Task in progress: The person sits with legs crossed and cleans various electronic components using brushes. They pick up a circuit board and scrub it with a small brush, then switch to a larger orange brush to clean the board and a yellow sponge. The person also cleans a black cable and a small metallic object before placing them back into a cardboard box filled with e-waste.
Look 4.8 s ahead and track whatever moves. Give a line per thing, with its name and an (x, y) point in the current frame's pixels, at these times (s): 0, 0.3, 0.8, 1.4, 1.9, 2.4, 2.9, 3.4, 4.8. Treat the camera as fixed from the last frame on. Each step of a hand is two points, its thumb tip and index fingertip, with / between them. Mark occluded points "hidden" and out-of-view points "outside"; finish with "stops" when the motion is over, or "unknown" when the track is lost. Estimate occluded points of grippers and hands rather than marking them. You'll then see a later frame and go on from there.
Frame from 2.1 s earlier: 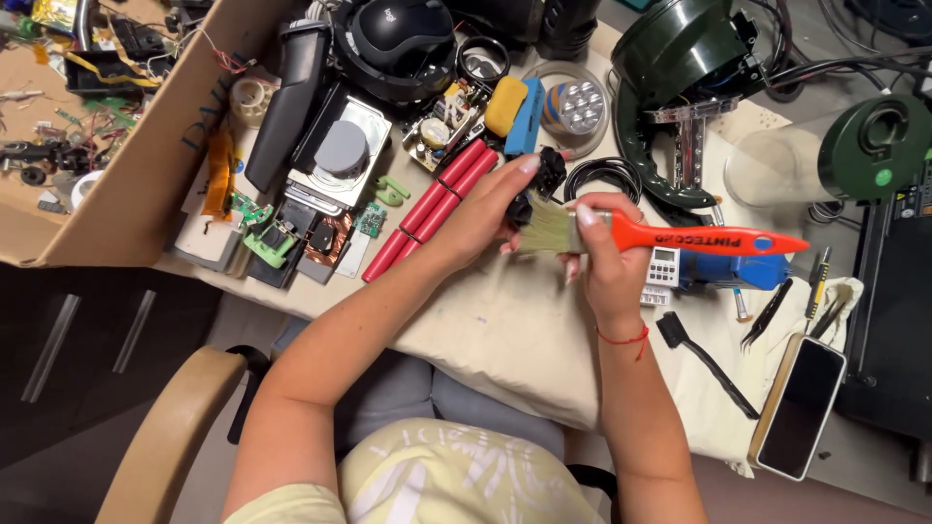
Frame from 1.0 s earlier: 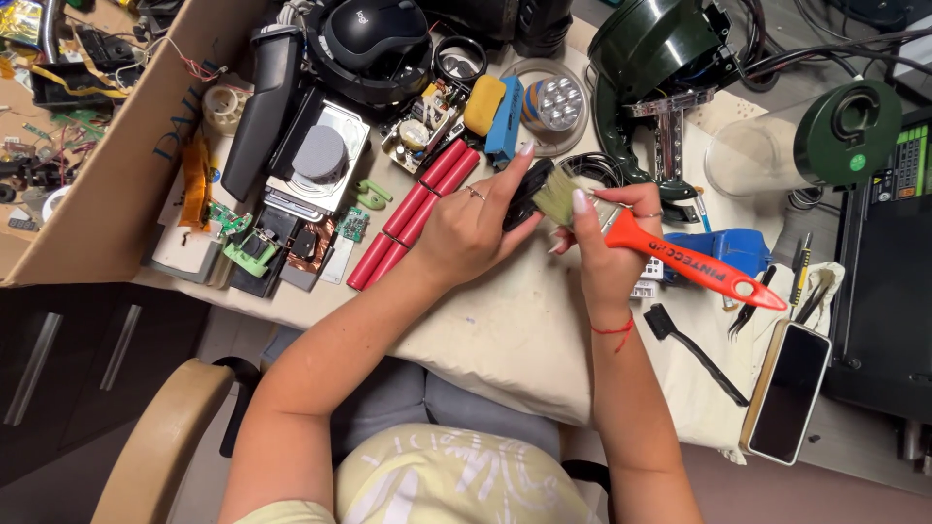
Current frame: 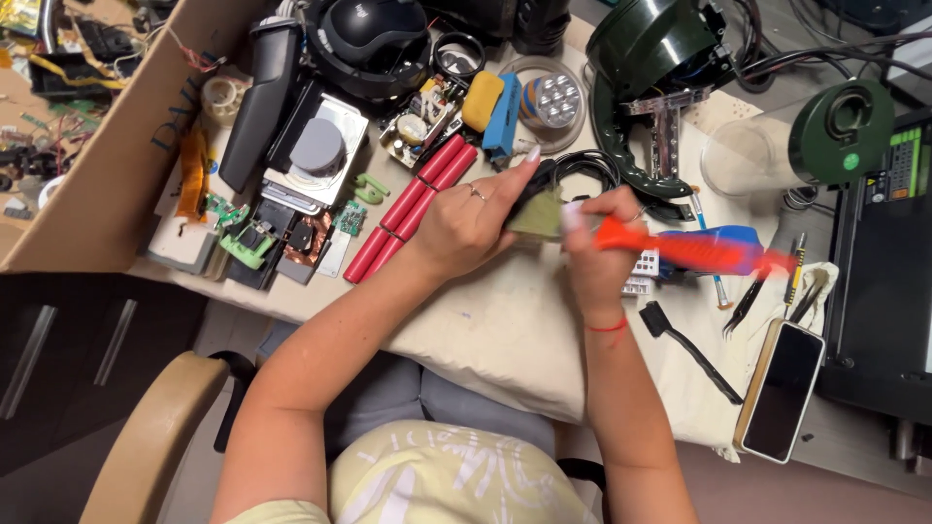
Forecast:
orange-handled paintbrush: (650, 242) (660, 256) (634, 253) (679, 248) (639, 221) (629, 236) (648, 258) (636, 256) (585, 258)
left hand: (538, 217)/(537, 159) (541, 211)/(546, 160) (532, 205)/(532, 155) (538, 200)/(502, 135) (517, 197)/(537, 155) (517, 198)/(531, 144) (547, 211)/(515, 133) (539, 231)/(523, 145) (407, 192)/(366, 146)
right hand: (576, 206)/(591, 211) (595, 203)/(602, 209) (569, 225)/(576, 217) (666, 223)/(623, 212) (581, 198)/(576, 214) (551, 203)/(568, 212) (600, 190)/(632, 193) (569, 213)/(580, 214) (537, 213)/(552, 206)

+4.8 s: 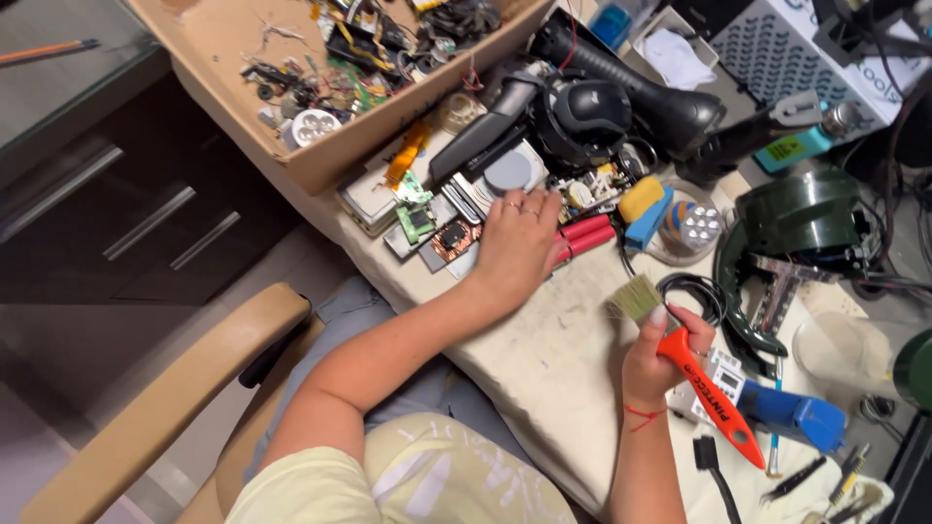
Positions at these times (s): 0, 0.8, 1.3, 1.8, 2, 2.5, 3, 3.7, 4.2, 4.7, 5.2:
orange-handled paintbrush: (687, 367) (688, 350) (691, 349) (684, 356) (673, 363) (687, 374) (774, 364) (780, 392) (754, 376) (730, 357) (696, 358)
thin metallic strip with yellow tip: hidden hidden hidden hidden outside (686, 194) (668, 265) (655, 278) (660, 287) (645, 286) (656, 249)
left hand: (561, 243)/(556, 195) outside (365, 24)/outside outside outside (652, 252)/(698, 181) (648, 299)/(669, 256) (638, 298)/(665, 269) (651, 305)/(671, 279) (651, 299)/(661, 276) (656, 261)/(669, 257)
right hand: (661, 310)/(674, 311) (665, 305)/(675, 305) (665, 305)/(671, 304) (656, 309)/(665, 305) (649, 310)/(658, 304) (662, 311)/(671, 309) (759, 320)/(750, 312) (767, 333)/(777, 320) (743, 327)/(746, 313) (705, 312)/(715, 299) (661, 308)/(672, 294)

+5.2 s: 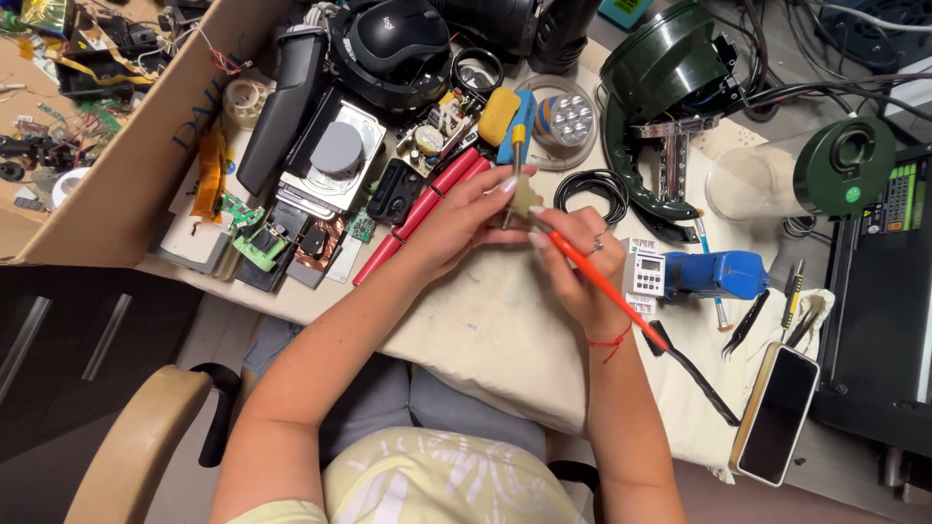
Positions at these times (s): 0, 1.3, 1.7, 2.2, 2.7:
orange-handled paintbrush: (588, 269) (605, 251) (631, 249) (616, 256) (551, 257)
thin metallic strip with yellow tip: (515, 169) (500, 199) (500, 197) (488, 195) (505, 165)
left hand: (517, 184)/(536, 170) (500, 165)/(538, 167) (504, 172)/(519, 170) (501, 172)/(482, 170) (515, 174)/(502, 167)
right hand: (539, 232)/(542, 213) (560, 219)/(562, 204) (569, 222)/(562, 215) (546, 228)/(546, 218) (501, 278)/(497, 271)

